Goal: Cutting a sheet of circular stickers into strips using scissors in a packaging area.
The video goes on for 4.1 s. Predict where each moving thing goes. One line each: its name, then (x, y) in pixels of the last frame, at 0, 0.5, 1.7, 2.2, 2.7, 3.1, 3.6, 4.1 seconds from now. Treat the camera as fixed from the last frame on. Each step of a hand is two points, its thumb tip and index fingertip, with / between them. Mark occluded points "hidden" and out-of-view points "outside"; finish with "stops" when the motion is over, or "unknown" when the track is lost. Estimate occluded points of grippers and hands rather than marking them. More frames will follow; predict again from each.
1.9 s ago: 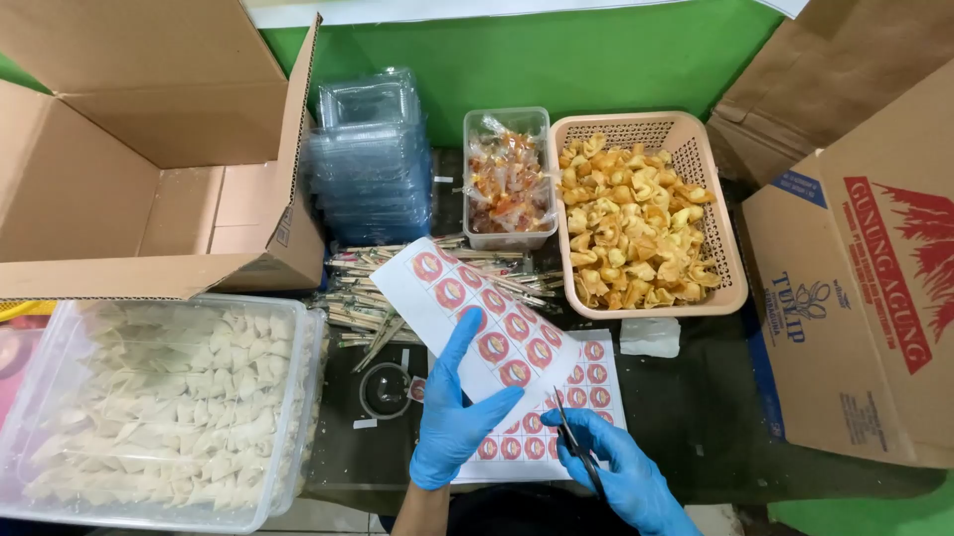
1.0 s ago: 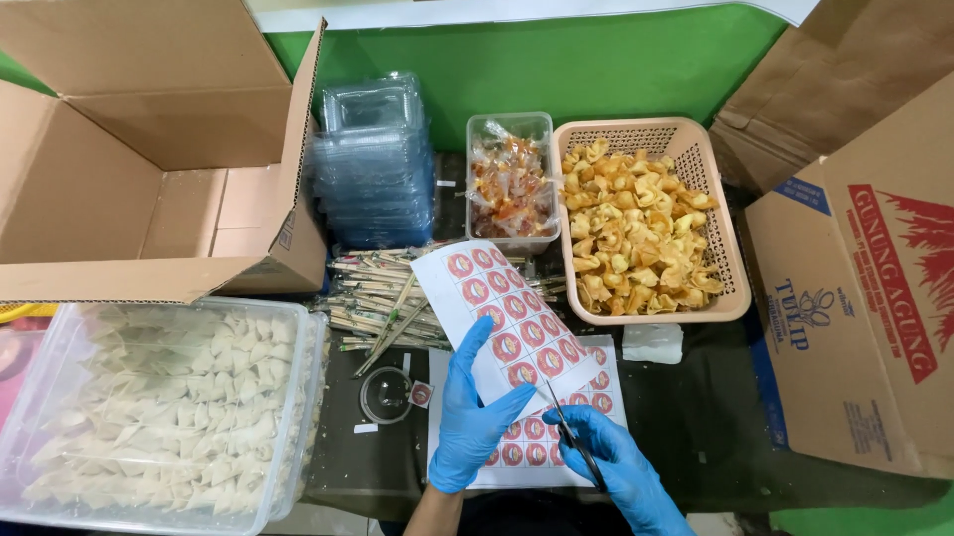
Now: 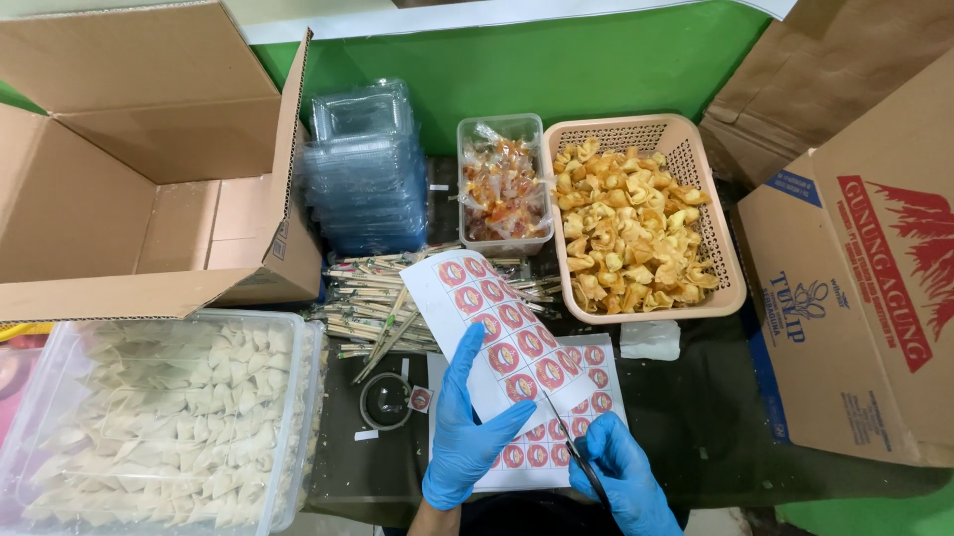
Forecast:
sheet of round red stickers: (499, 332) (504, 336) (516, 344) (520, 348) (526, 348) (529, 350) (542, 361) (546, 363)
left hand: (528, 399)/(477, 332) (532, 407)/(483, 335) (542, 413)/(490, 335) (547, 417)/(493, 338) (548, 417)/(496, 339) (550, 421)/(497, 342) (557, 427)/(505, 345) (559, 430)/(508, 348)
right hand: (565, 468)/(587, 452) (567, 467)/(594, 457) (572, 466)/(582, 431) (573, 463)/(581, 427) (579, 454)/(588, 413) stops

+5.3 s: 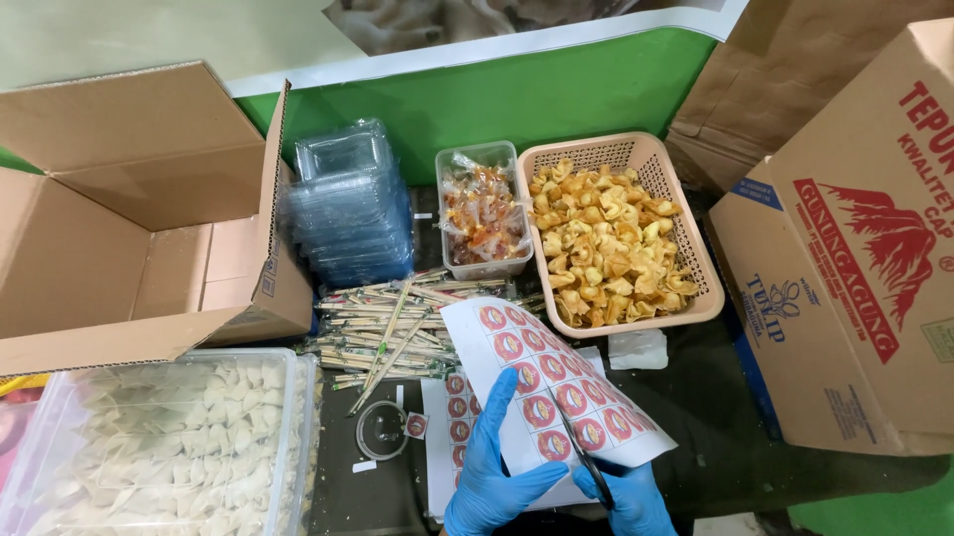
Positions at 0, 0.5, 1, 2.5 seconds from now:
sheet of round red stickers: (555, 390) (556, 390) (562, 391) (599, 404)
left hand: (561, 459)/(512, 375) (567, 460)/(516, 378) (572, 469)/(522, 382) (580, 481)/(538, 393)

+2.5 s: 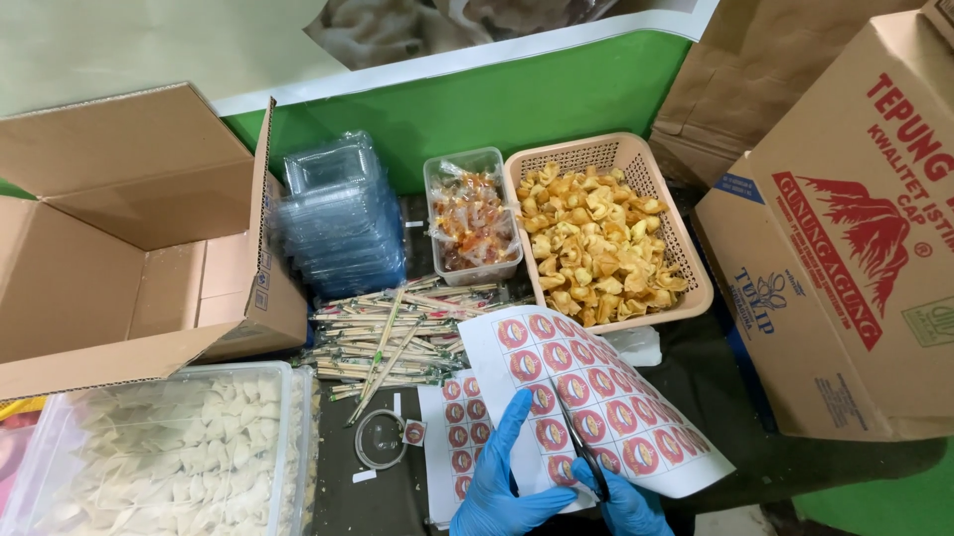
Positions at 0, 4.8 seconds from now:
sheet of round red stickers: (589, 402) (615, 433)
left hand: (572, 480)/(529, 394) (545, 431)/(506, 377)

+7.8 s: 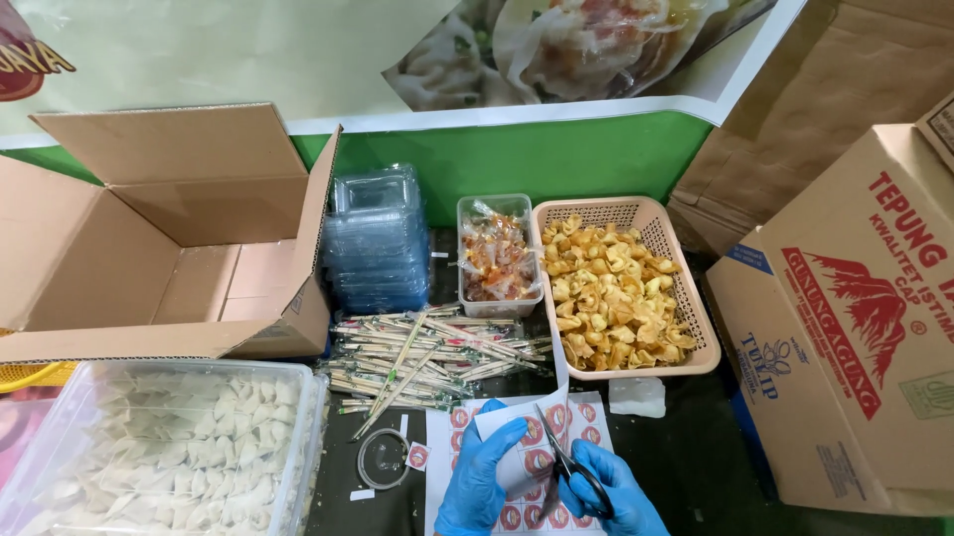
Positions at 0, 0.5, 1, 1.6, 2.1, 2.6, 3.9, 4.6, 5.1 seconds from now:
black-handled scissors: (562, 460) (557, 464) (555, 463) (553, 460) (561, 445) (582, 445) (572, 409) (685, 435) (690, 415)
sheet of round red stickers: (556, 395) (554, 389) (554, 387) (555, 379) (543, 388) (508, 410) (503, 411) (566, 406) (569, 394)
cut strip of red stickers: (519, 447) (515, 447) (513, 447) (514, 448) (484, 439) (420, 490) (436, 475) (458, 477) hidden
left hand: (523, 419)/(499, 403) (515, 417)/(493, 403) (514, 417)/(498, 400) (522, 418)/(520, 418) (471, 411)/(471, 394) (426, 431)/(434, 431) (426, 461)/(394, 428) (459, 446)/(423, 413) (516, 432)/(478, 397)
right hand: (566, 468)/(566, 474) (563, 467)/(581, 483) (561, 476)/(584, 483) (558, 467)/(578, 480) (577, 439)/(562, 434) (569, 451)/(572, 434) (562, 418)/(583, 390) (649, 433)/(675, 409) (658, 422)/(666, 397)

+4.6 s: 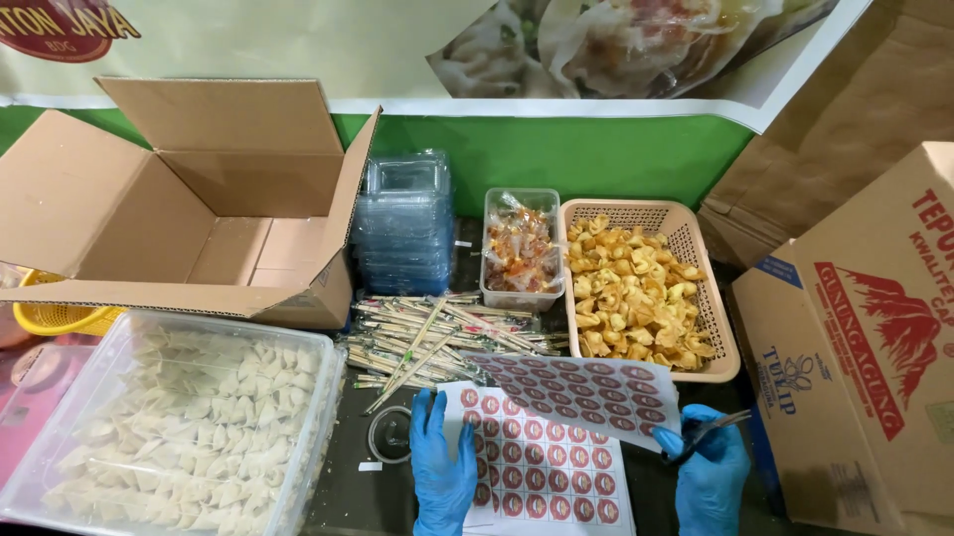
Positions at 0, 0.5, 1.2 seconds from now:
black-handled scissors: (696, 435) (703, 416) (693, 427)
left hand: (470, 425)/(438, 390) (528, 415)/(493, 379) (512, 424)/(503, 385)

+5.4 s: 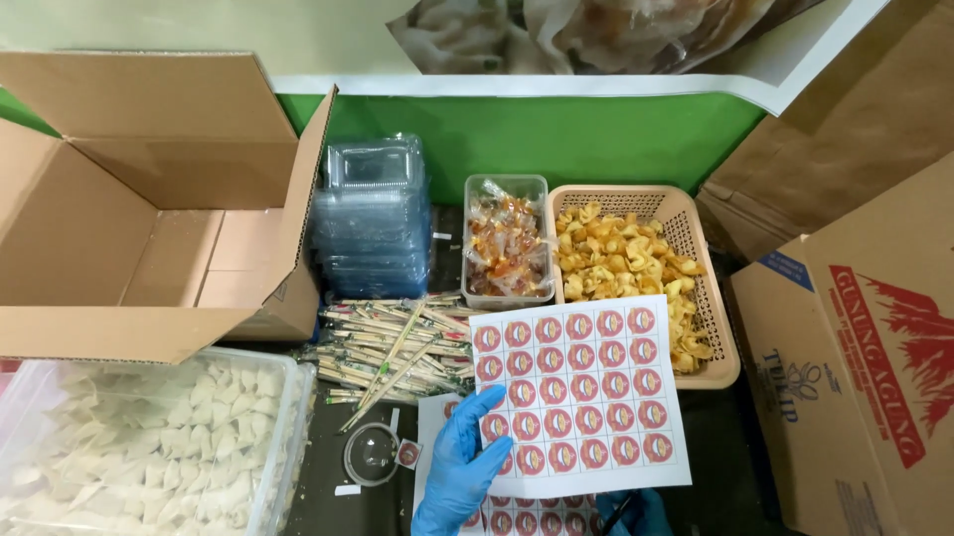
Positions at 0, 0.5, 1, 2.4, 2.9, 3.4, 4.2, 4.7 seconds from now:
black-handled scissors: (616, 514) (615, 510) (614, 506) hidden hidden hidden (612, 502) (567, 522)
sheet of round red stickers: (578, 396) (582, 405) (575, 408) (606, 412) (602, 402) (599, 410) (581, 393) (565, 374)
left hand: (505, 438)/(497, 396) (507, 447)/(495, 399) (504, 454)/(494, 404) (526, 454)/(517, 407) (521, 442)/(512, 397) (511, 440)/(510, 396) (510, 447)/(500, 393) (516, 450)/(496, 386)

